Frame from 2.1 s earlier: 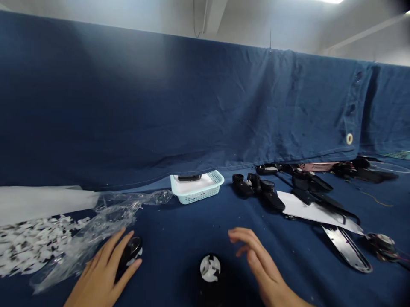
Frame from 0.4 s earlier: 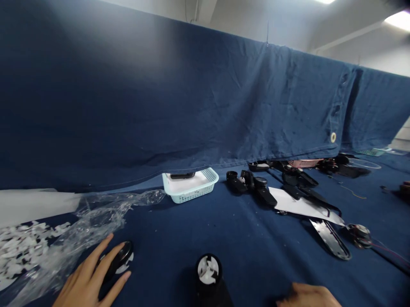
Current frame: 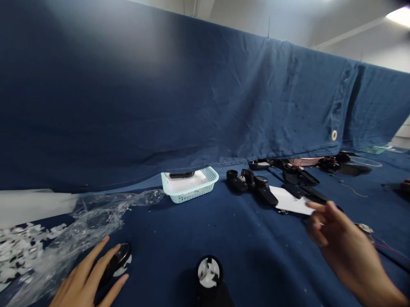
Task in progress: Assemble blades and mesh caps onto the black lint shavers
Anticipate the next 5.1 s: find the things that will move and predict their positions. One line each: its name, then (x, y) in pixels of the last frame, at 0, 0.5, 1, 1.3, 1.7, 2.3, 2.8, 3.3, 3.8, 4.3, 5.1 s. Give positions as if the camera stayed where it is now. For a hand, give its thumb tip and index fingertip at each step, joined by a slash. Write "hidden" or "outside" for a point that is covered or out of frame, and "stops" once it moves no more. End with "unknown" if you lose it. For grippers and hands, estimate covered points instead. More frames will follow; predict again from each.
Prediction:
black lint shaver body: (210, 288) (210, 288) (210, 288) (210, 288) (209, 291) (207, 289) (206, 291) (206, 295) (214, 293) (216, 295) (210, 297)
right hand: (325, 205)/(304, 207) (255, 243)/(249, 228) (252, 277)/(242, 268) (232, 292)/(217, 259) (219, 305)/(212, 275) (219, 301)/(210, 271) (222, 294)/(211, 277) outside/(199, 282) outside/(210, 265) outside/(211, 270) outside/(219, 278)

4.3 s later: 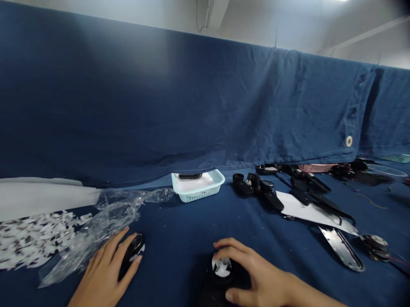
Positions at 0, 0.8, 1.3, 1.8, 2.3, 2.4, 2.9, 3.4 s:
black lint shaver body: (218, 286) (213, 287) (214, 289) (209, 291) (210, 289) (209, 290) (214, 286) (214, 295)
right hand: outside/(214, 262) (228, 299)/(221, 270) (233, 304)/(213, 268) (230, 300)/(218, 275) (228, 300)/(209, 273) (228, 304)/(208, 269) (241, 210)/(235, 199) outside/(209, 250)

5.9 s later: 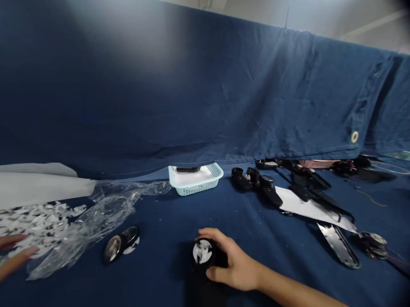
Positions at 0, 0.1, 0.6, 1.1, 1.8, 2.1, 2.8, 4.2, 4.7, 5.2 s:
black lint shaver body: (204, 275) (203, 276) (204, 275) (206, 279) (229, 261) (227, 263) (225, 268) (230, 256) (228, 253) (227, 248)
round mesh cap with black rim: (113, 248) (113, 248) (128, 247) (141, 245) (191, 255) (199, 250) hidden (210, 242) (207, 237) (208, 235)
right hand: (211, 283)/(201, 236) (211, 285)/(201, 235) (211, 286)/(202, 235) (208, 282)/(207, 227) (226, 239)/(210, 230) (226, 245)/(212, 232) (224, 257)/(207, 232) (226, 269)/(232, 256) (222, 252)/(222, 222) (224, 258)/(225, 238)

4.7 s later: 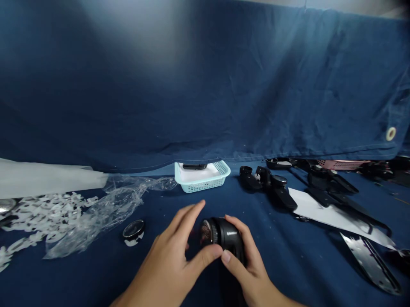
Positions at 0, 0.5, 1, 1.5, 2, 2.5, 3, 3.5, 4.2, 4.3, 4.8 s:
black lint shaver body: (231, 254) (229, 250) (233, 256) (232, 259) (231, 259) (231, 257) (231, 252) (228, 249) (230, 243) (228, 243) (228, 291)
round mesh cap with black rim: (207, 235) (208, 234) (211, 239) (211, 247) (210, 241) (210, 235) (212, 230) (207, 237) (211, 229) (208, 229) (200, 257)
left hand: (218, 247)/(208, 205) (211, 234)/(210, 219) (218, 256)/(216, 216) (220, 272)/(230, 247) (220, 258)/(220, 217) (214, 245)/(213, 216) (211, 238)/(209, 213) (208, 224)/(209, 214) (217, 245)/(207, 207) (209, 231)/(209, 219) (208, 278)/(208, 239)
right hand: (223, 253)/(225, 220) (225, 259)/(226, 238) (223, 268)/(227, 237) (223, 259)/(223, 224) (221, 263)/(226, 228) (221, 260)/(225, 225) (221, 251)/(223, 221) (219, 252)/(222, 219) (221, 247)/(223, 216) (219, 250)/(221, 218) (211, 291)/(217, 233)

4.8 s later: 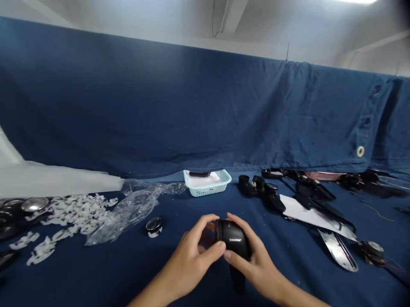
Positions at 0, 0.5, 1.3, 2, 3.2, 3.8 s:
black lint shaver body: (236, 251) (221, 272) (225, 255) (208, 246) (192, 240) (180, 239)
round mesh cap with black rim: (218, 231) (214, 230) (210, 228) (208, 219) hidden (186, 211)
left hand: (224, 241)/(222, 221) (207, 231)/(212, 241) (204, 228)/(203, 216) (203, 237)/(206, 225) (182, 229)/(184, 220) (176, 222)/(187, 221)
right hand: (226, 252)/(228, 217) (225, 233)/(216, 226) (218, 220)/(206, 231) (221, 218)/(206, 227) (199, 216)/(197, 214) (187, 215)/(189, 206)

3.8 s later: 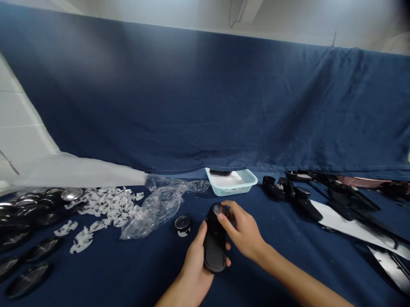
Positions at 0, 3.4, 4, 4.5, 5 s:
black lint shaver body: (215, 240) (212, 226) (225, 246) (220, 240) (221, 242)
left hand: (209, 221)/(219, 221) (210, 225)/(215, 221) (232, 251)/(220, 225) (221, 239)/(218, 229) (224, 243)/(217, 230)
right hand: (221, 215)/(221, 206) (213, 248)/(205, 233) (234, 215)/(232, 227) (232, 220)/(226, 230) (232, 218)/(223, 228)

